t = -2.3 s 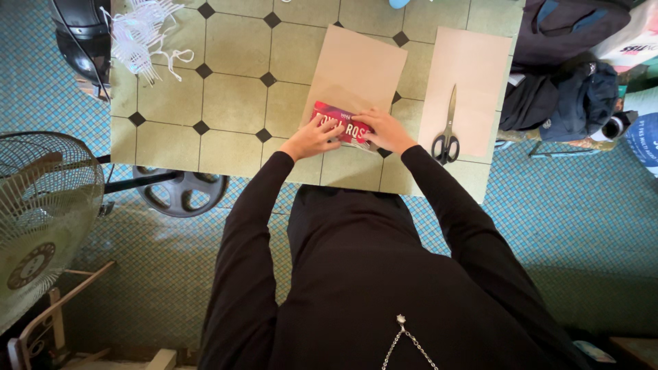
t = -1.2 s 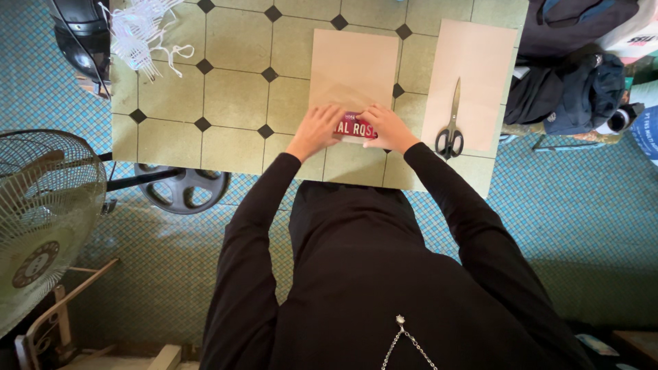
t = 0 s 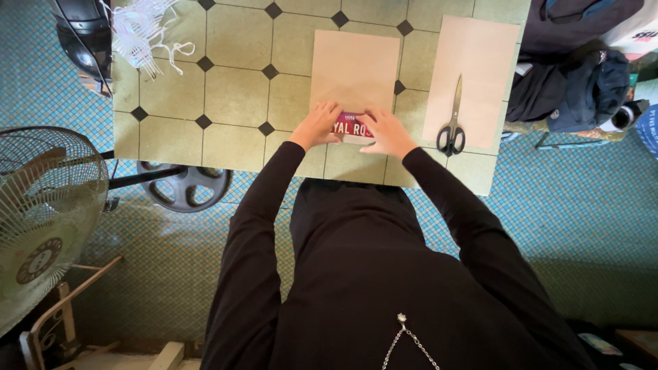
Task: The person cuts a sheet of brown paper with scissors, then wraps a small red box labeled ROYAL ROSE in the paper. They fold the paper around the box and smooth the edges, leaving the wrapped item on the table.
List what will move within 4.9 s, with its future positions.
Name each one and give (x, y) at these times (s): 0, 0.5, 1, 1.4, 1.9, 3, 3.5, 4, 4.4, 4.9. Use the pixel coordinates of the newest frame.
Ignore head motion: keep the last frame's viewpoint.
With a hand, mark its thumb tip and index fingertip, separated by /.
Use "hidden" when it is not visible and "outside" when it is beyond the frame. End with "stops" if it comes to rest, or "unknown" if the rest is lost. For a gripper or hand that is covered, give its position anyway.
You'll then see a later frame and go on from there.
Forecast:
red ROYAL ROSE box: (347, 125) (349, 124) (346, 118) (346, 110) hidden hidden hidden hidden hidden hidden
brown wrapping paper sheet: (355, 86) (355, 86) (354, 83) (356, 77) (354, 72) (353, 73) (352, 73) (352, 74) (353, 75) (353, 96)
left hand: (337, 142)/(341, 110) (336, 139)/(342, 127) (339, 134)/(342, 128) (340, 125)/(346, 117) (340, 107)/(347, 100) (338, 99)/(352, 75) (336, 104)/(350, 73) (343, 88)/(346, 75) (343, 81)/(346, 77) (338, 132)/(348, 101)
right hand: (363, 151)/(359, 117) (359, 147)/(360, 120) (361, 141)/(360, 114) (363, 129)/(358, 108) (367, 113)/(365, 101) (363, 110)/(360, 71) (364, 110)/(361, 74) (362, 110)/(359, 75) (361, 110)/(360, 76) (362, 132)/(362, 100)

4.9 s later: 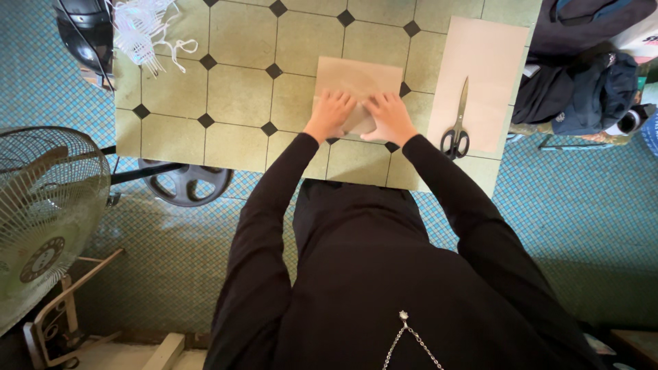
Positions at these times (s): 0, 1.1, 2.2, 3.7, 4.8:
brown wrapping paper sheet: (358, 98) (360, 106) (359, 105) (360, 107) (370, 107)
left hand: (342, 133)/(352, 103) (346, 125)/(349, 115) (352, 93)/(352, 89) (348, 102)/(354, 92) (359, 103)/(369, 92)
right hand: (366, 135)/(366, 103) (373, 124)/(378, 118) (369, 112)/(364, 91) (369, 115)/(367, 95) (382, 111)/(377, 99)

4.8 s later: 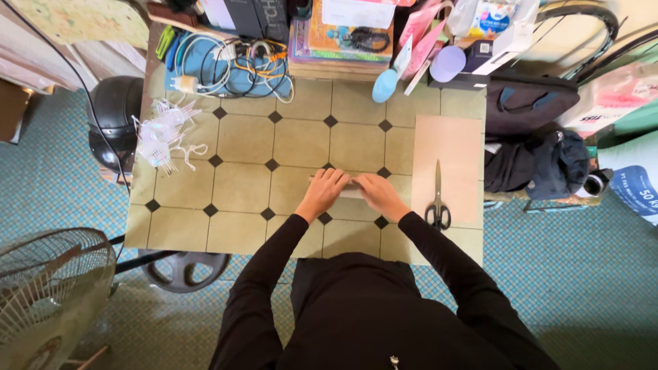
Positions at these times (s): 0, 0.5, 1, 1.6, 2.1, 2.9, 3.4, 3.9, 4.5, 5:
brown wrapping paper sheet: (350, 187) (345, 185) (347, 182) (346, 179) (343, 183) (327, 185) stops
left hand: (340, 185)/(347, 176) (326, 114)/(328, 114) (325, 72)/(313, 66) (319, 64)/(315, 70) (324, 86)/(325, 89) (327, 181)/(327, 178) (328, 189)/(316, 184) (328, 189)/(314, 187) stops
right hand: (361, 190)/(355, 180) (360, 188)/(355, 179) (359, 184)/(355, 176) (359, 183)/(355, 174) (362, 186)/(354, 177) (343, 194)/(340, 186) (342, 197)/(342, 188) (342, 199)/(330, 184) (341, 195)/(327, 188) (343, 191)/(327, 182)

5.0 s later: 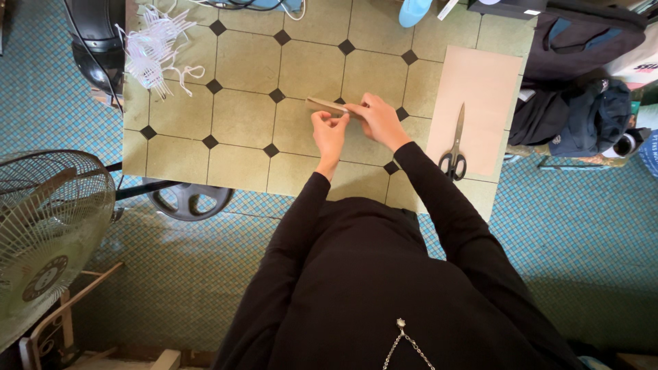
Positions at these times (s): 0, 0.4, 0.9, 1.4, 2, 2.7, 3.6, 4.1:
brown wrapping paper sheet: (344, 109) (344, 105) (343, 102) (343, 100) (343, 102) (349, 84) (371, 109) (387, 117)
left hand: (346, 116)/(328, 116) (347, 112)/(330, 114) (347, 109)/(331, 110) (347, 106)/(329, 107) (340, 109)/(330, 111) (341, 95)/(324, 80) (354, 123)/(343, 103) (360, 132)/(357, 116)
right hand: (363, 119)/(347, 108) (364, 114)/(349, 101) (366, 111)/(350, 98) (365, 108)/(350, 95) (356, 111)/(350, 99) (370, 100)/(371, 87) (384, 124)/(395, 107) (393, 125)/(403, 109)

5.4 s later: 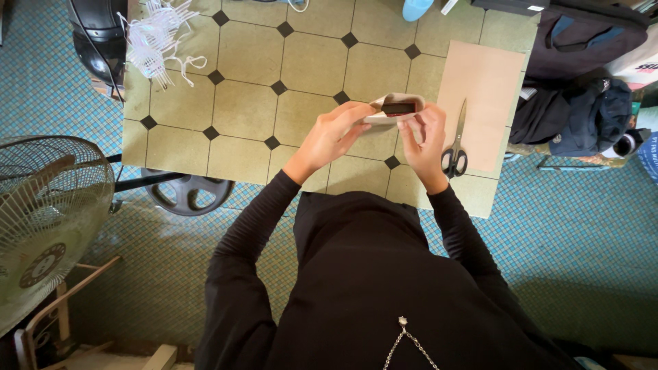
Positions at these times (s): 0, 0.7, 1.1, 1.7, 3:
red ROYAL ROSE box: (396, 108) (396, 107) (385, 108) (384, 111) (389, 120)
right hand: (402, 124)/(417, 105) (403, 126)/(417, 107) (399, 127)/(407, 108) (395, 129)/(403, 115) (401, 132)/(408, 125)

